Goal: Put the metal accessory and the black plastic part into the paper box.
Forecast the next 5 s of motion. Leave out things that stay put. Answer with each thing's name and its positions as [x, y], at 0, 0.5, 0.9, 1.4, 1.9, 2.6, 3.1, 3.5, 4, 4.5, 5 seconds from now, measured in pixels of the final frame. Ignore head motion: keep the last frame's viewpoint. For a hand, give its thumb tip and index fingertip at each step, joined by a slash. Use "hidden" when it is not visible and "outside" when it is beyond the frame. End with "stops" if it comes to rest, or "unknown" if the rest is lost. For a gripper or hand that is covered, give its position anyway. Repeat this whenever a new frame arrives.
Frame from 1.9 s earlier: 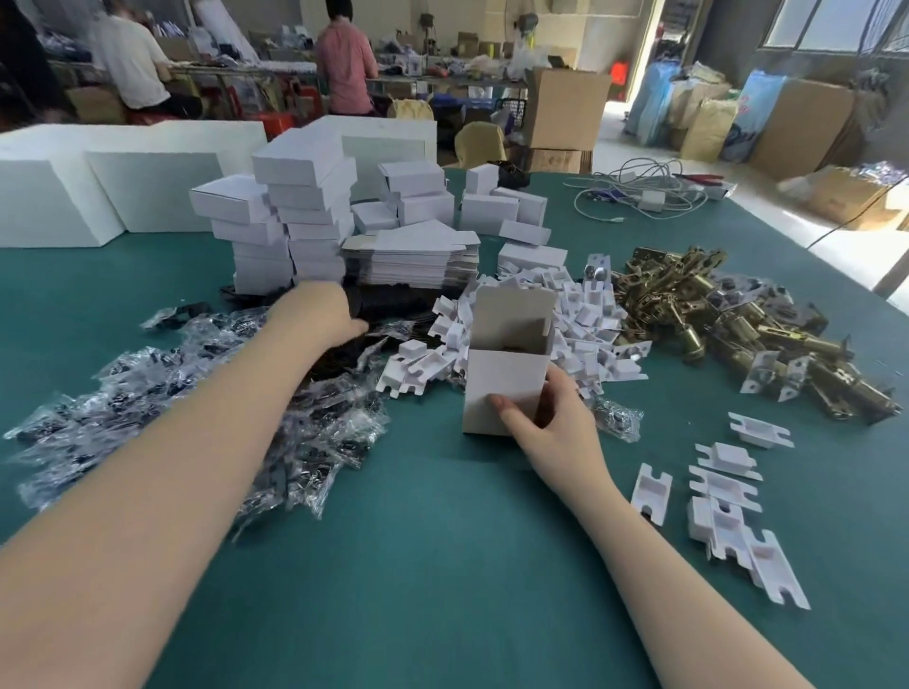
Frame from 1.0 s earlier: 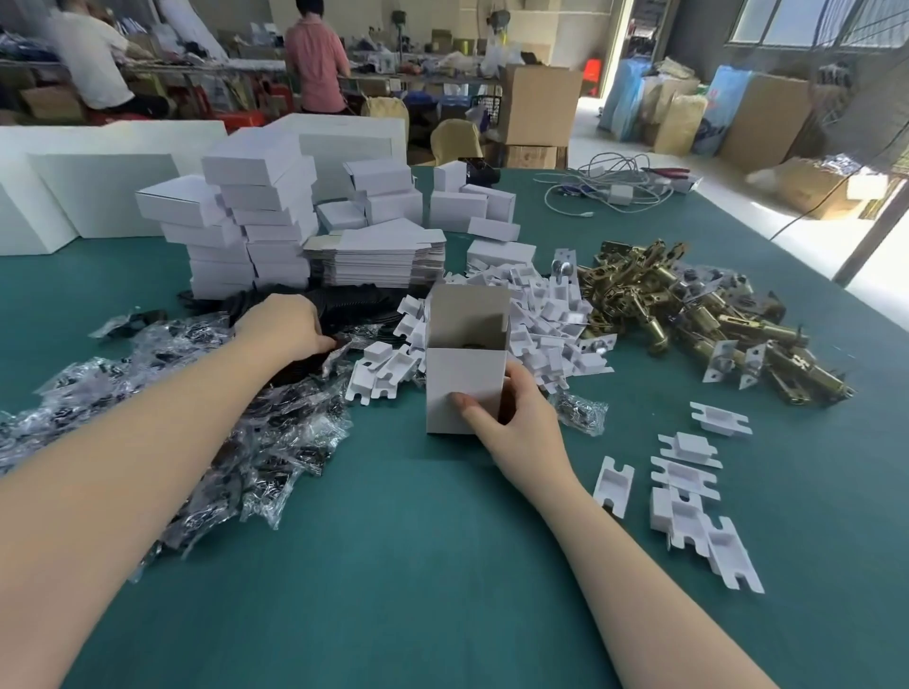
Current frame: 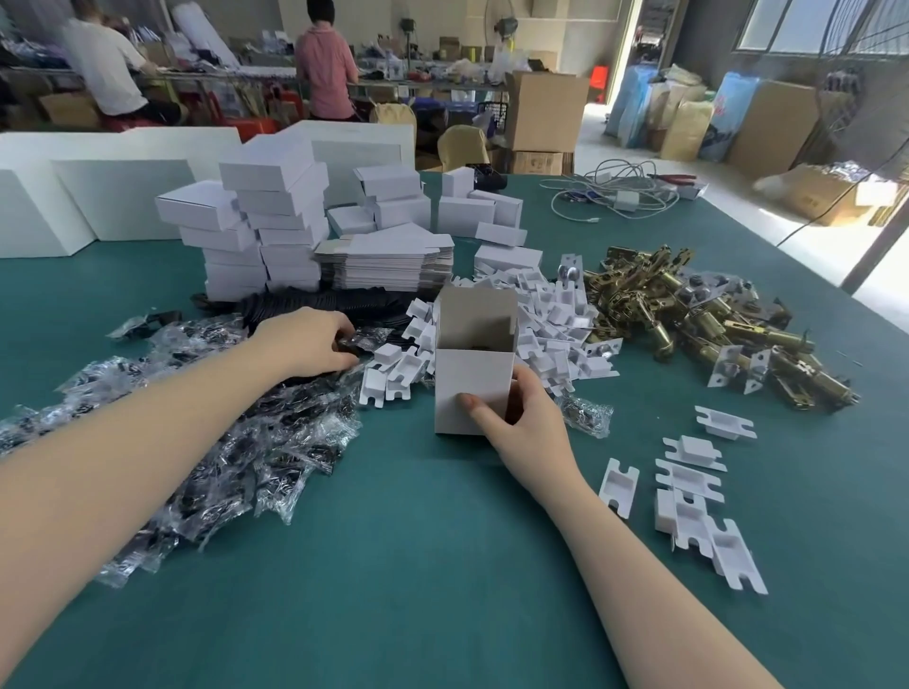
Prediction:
flat black plastic plate: hidden hidden [326, 299] [478, 248] [492, 319] hidden hidden hidden hidden hidden hidden
small clear bag of metal screws: hidden hidden hidden hidden hidden hidden [221, 364] [291, 304] [483, 311] [476, 330] [469, 348]
left hand: [360, 359]/[350, 331] [335, 322]/[340, 321] [329, 281]/[329, 298] [471, 241]/[468, 231] [494, 310]/[491, 302] [317, 340]/[317, 336] [239, 342]/[241, 343] [283, 284]/[299, 285] [493, 308]/[491, 297] [461, 322]/[489, 338] [454, 358]/[449, 313]
right hand: [464, 397]/[483, 368] [463, 395]/[483, 369] [465, 399]/[485, 367] [467, 396]/[486, 367] [476, 389]/[498, 352] [469, 395]/[494, 358] [470, 396]/[492, 361] [471, 394]/[494, 360] [469, 396]/[491, 365] [469, 392]/[491, 356] [495, 371]/[508, 321]

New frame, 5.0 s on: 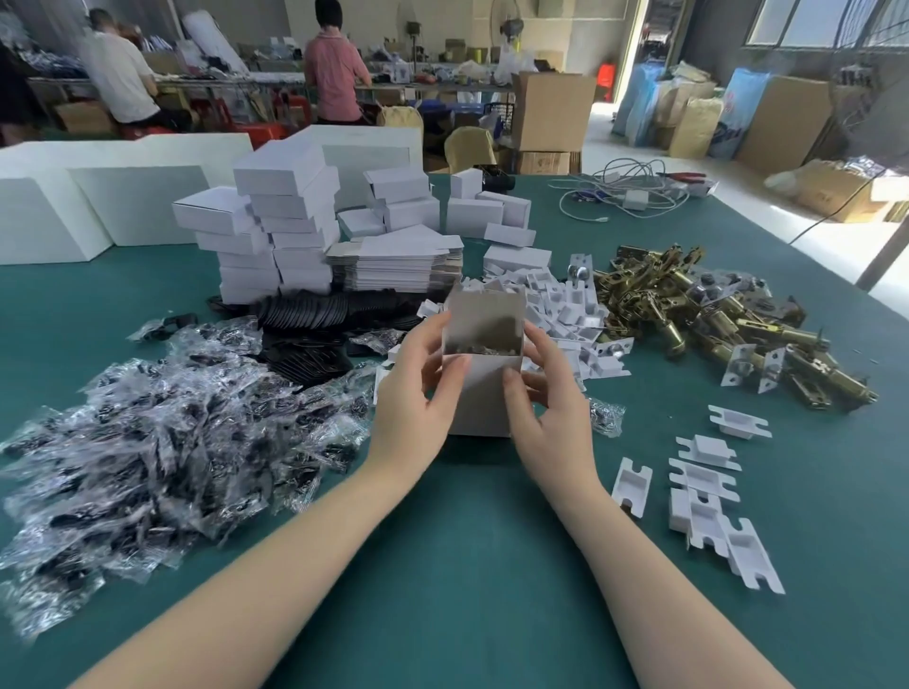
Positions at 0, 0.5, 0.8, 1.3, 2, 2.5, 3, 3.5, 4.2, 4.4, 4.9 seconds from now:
left hand: [465, 358]/[460, 314] [459, 339]/[464, 314] [458, 334]/[451, 299] [477, 336]/[479, 323] [478, 335]/[474, 316] [476, 369]/[485, 340] [470, 343]/[479, 327] [469, 342]/[475, 325] [465, 353]/[472, 337] [462, 350]/[470, 337] [459, 350]/[469, 344]
right hand: [506, 370]/[519, 321] [506, 335]/[525, 302] [495, 334]/[508, 305] [488, 348]/[485, 320] [500, 359]/[490, 322] [498, 374]/[498, 352] [502, 345]/[502, 328] [503, 342]/[506, 337] [502, 353]/[507, 340] [508, 352]/[513, 340] [507, 361]/[512, 355]

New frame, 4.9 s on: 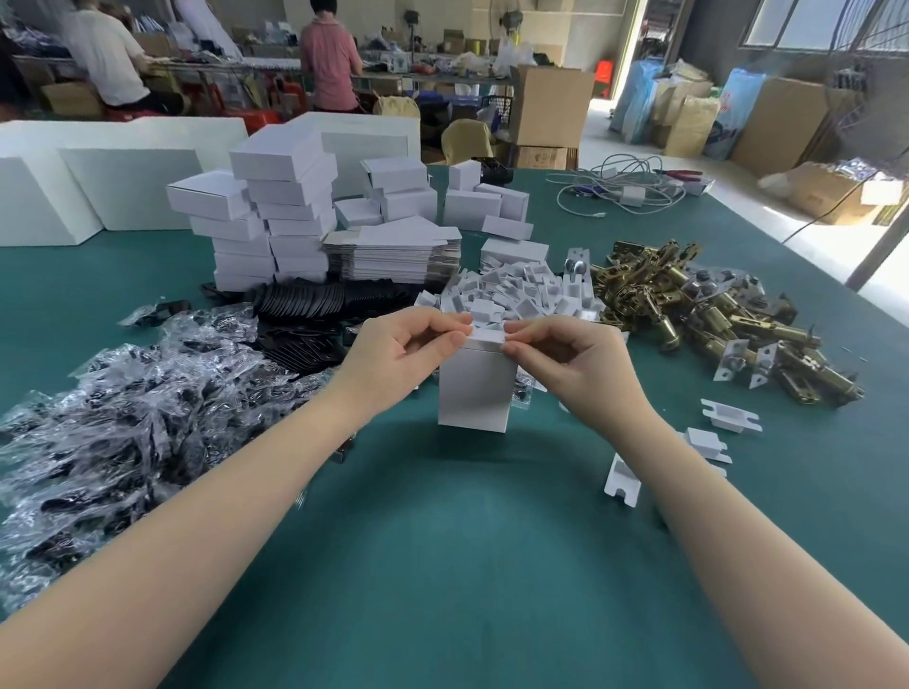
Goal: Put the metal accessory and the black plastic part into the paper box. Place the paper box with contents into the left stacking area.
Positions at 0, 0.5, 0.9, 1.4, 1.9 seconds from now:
small white paper box: [476, 379] [476, 382] [466, 363] [111, 72] [204, 169]
left hand: [457, 339]/[468, 334] [475, 355]/[471, 346] [483, 325]/[450, 318] [106, 81]/[107, 99] [184, 137]/[171, 156]
right hand: [505, 351]/[511, 345] [499, 356]/[489, 348] [559, 360]/[533, 358] [516, 366]/[507, 369] [510, 367]/[502, 373]

